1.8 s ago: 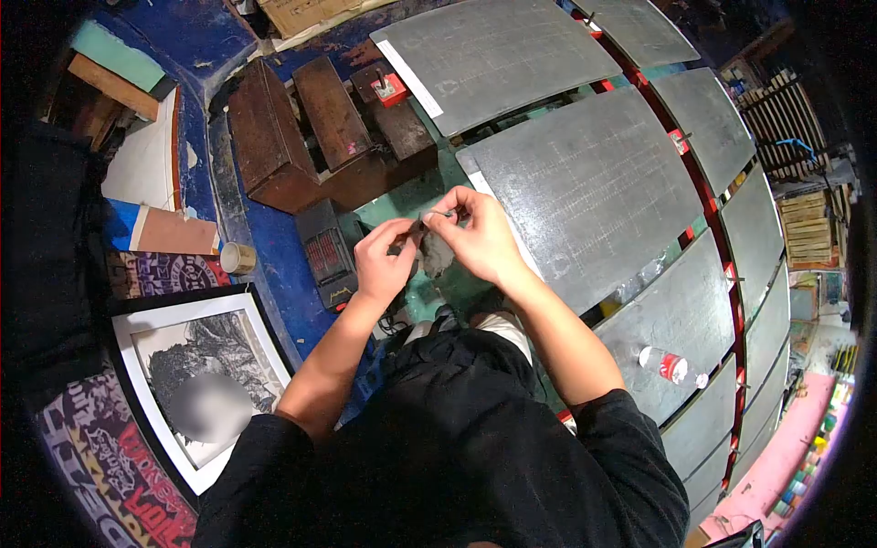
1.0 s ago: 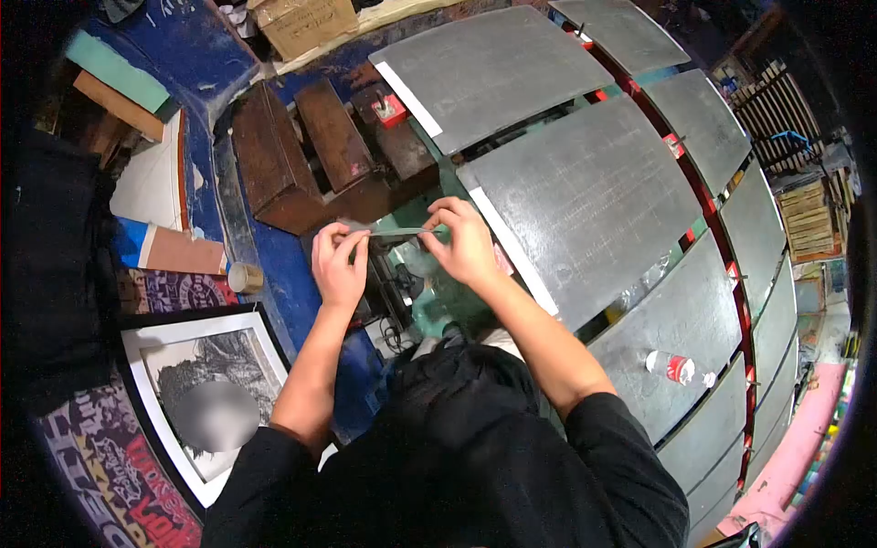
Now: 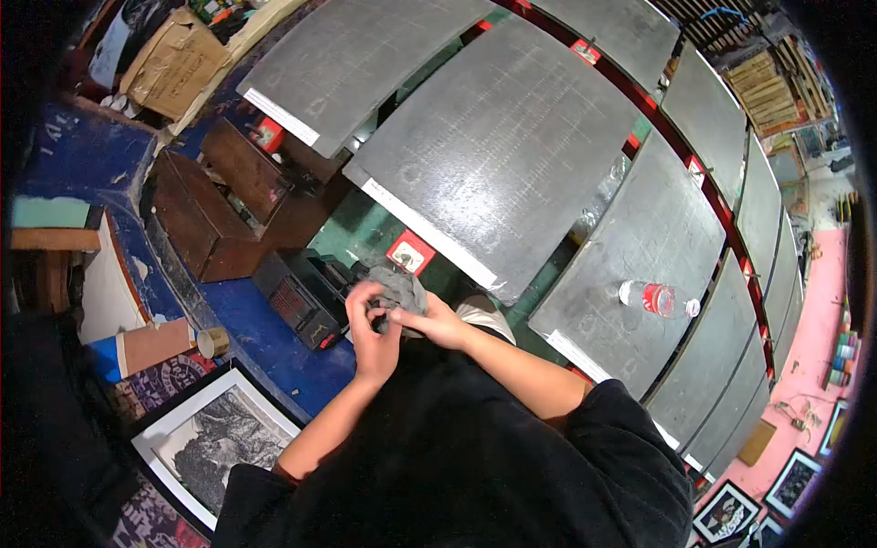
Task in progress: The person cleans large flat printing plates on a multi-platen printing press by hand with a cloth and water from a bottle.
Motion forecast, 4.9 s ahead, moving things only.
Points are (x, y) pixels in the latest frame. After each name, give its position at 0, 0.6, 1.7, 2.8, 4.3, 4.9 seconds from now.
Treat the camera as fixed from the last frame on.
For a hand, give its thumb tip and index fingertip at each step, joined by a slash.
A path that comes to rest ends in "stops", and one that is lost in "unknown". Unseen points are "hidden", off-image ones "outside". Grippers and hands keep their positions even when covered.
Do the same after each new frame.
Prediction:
small gray cloth: (395, 290) (552, 202) (442, 195) hidden (552, 50) hidden
left hand: (399, 310)/(379, 289) (422, 216)/(421, 206) (331, 155)/(349, 184) stops
right hand: (394, 314)/(384, 295) (562, 177)/(563, 175) (450, 225)/(430, 208) (434, 123)/(423, 108) (548, 52)/(549, 45) (456, 101)/(444, 88)

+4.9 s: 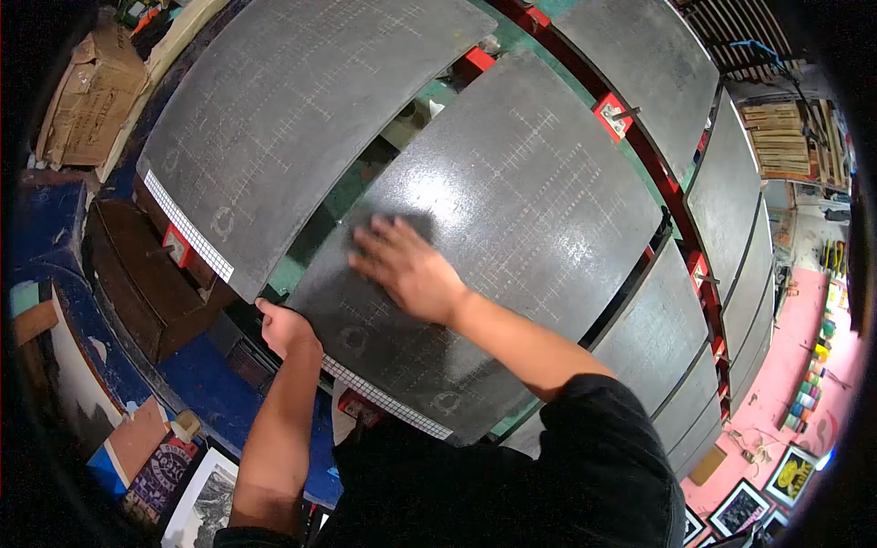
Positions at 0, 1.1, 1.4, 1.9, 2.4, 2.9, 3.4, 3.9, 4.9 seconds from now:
small gray cloth: hidden (604, 145) (618, 171) (636, 212) (620, 234) (602, 258) (638, 214) (606, 170) (506, 69)
right hand: (416, 226)/(399, 206) (601, 152)/(607, 132) (585, 146)/(589, 128) (630, 219)/(639, 201) (577, 144)/(579, 128) (606, 266)/(617, 243) (630, 217)/(638, 196) (570, 205)/(569, 178) (502, 90)/(500, 67)

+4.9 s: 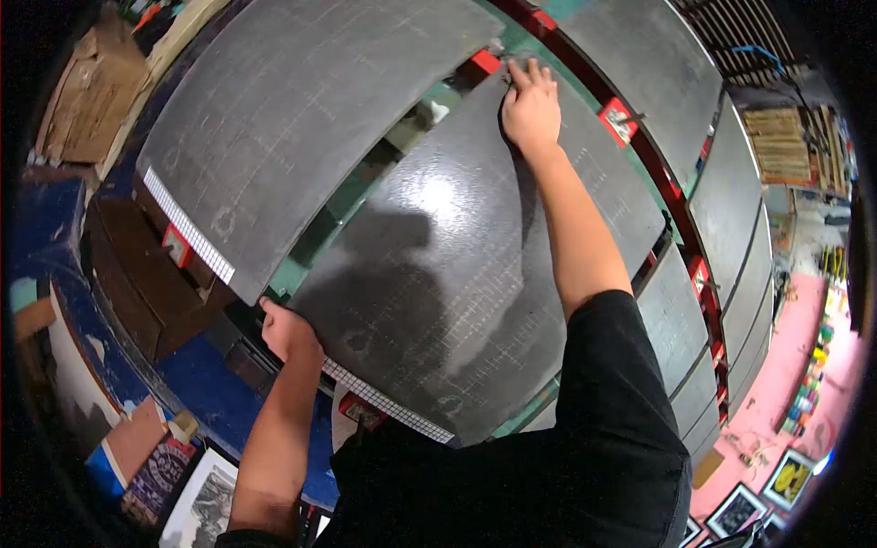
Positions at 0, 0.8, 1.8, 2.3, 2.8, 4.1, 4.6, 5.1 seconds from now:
small gray cloth: (514, 73) hidden hidden hidden (368, 381) hidden hidden (299, 309)
left hand: (260, 297)/(283, 309) (262, 298)/(285, 309) (262, 302)/(287, 305) (279, 299)/(291, 284) (267, 301)/(288, 285) (261, 308)/(284, 293) stops
right hand: (510, 93)/(508, 70) (396, 194)/(389, 168) (372, 355)/(342, 332) (389, 400)/(362, 379) (370, 391)/(344, 368) (382, 394)/(355, 370) (413, 415)/(391, 395) (313, 320)/(291, 293)

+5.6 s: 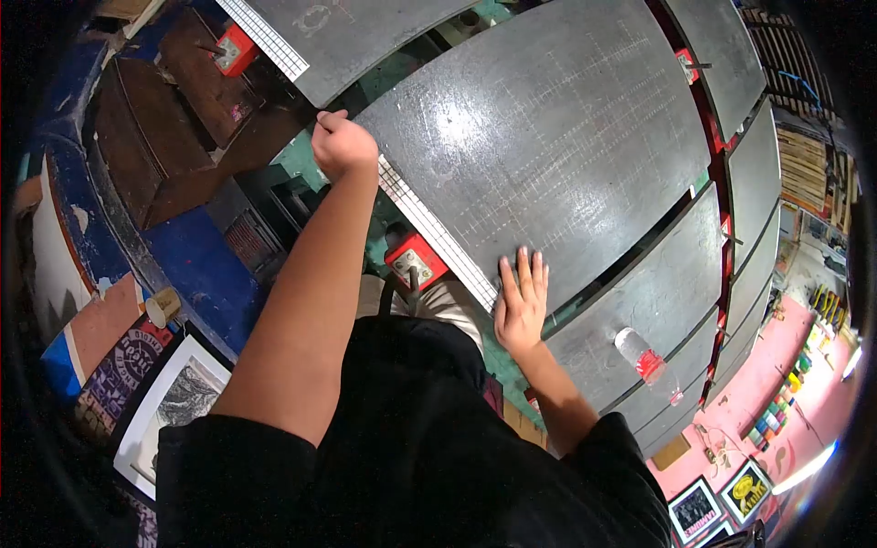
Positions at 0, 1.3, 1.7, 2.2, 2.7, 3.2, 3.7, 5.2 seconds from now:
small gray cloth: (514, 274) hidden (649, 190) (669, 153) (683, 121) (693, 96) (693, 136) hidden
right hand: (506, 289)/(502, 256) (447, 179)/(438, 140) (640, 199)/(654, 182) (571, 266)/(589, 239) (605, 225)/(626, 200) (686, 101)/(699, 96) (691, 142)/(704, 133) (642, 22)/(657, 15)

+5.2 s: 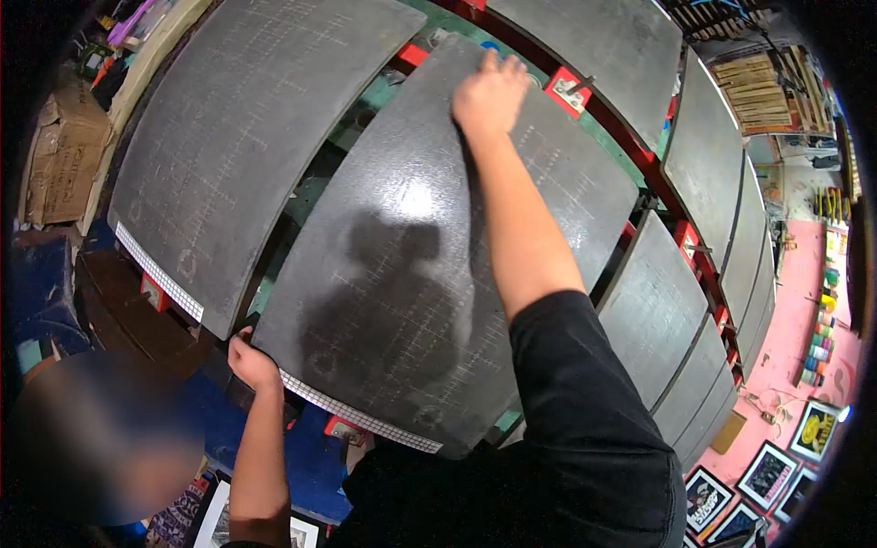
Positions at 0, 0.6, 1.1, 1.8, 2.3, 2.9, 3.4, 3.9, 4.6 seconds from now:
right hand: (484, 78)/(502, 53) (500, 79)/(506, 54) (403, 201)/(378, 182) (351, 287)/(326, 268) (347, 409)/(316, 396) (287, 379)/(255, 361) (255, 358)/(223, 339) (374, 431)/(351, 408) (425, 413)/(417, 387)

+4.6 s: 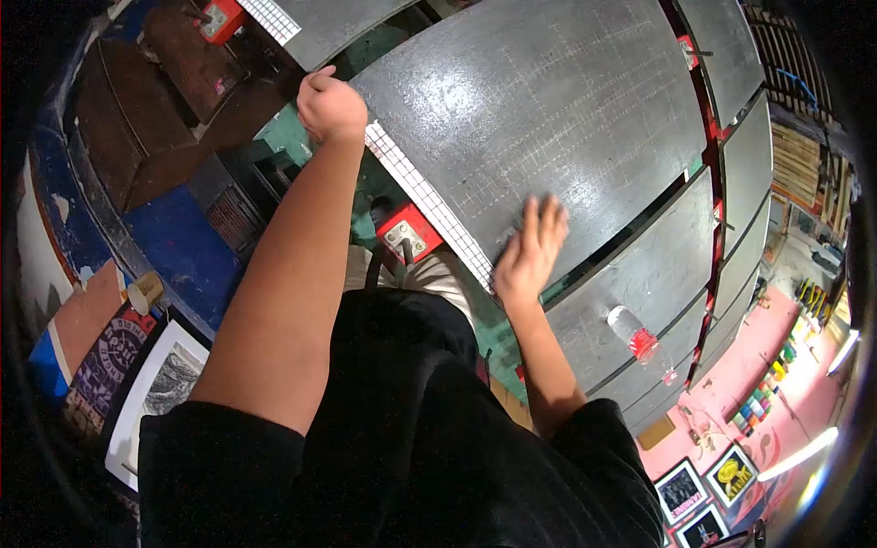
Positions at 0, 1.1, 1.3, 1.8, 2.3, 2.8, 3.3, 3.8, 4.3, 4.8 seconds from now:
small gray cloth: hidden hidden hidden (686, 91) hidden hidden hidden (639, 36) (478, 214) (453, 334)
left hand: (314, 78)/(337, 70) (312, 78)/(329, 70) (313, 77)/(328, 71) (312, 79)/(322, 77) (308, 78)/(315, 80) (311, 76)/(316, 77) (314, 80)/(317, 78) (318, 78)/(318, 79) (316, 73)/(318, 82) (406, 336)/(383, 298)
right hand: (516, 235)/(526, 198) (533, 263)/(553, 234) (581, 232)/(601, 206) (679, 87)/(691, 81) (576, 141)/(566, 109) (461, 60)/(455, 20) outside (628, 45)/(628, 25) (491, 226)/(469, 191) (451, 331)/(451, 308)

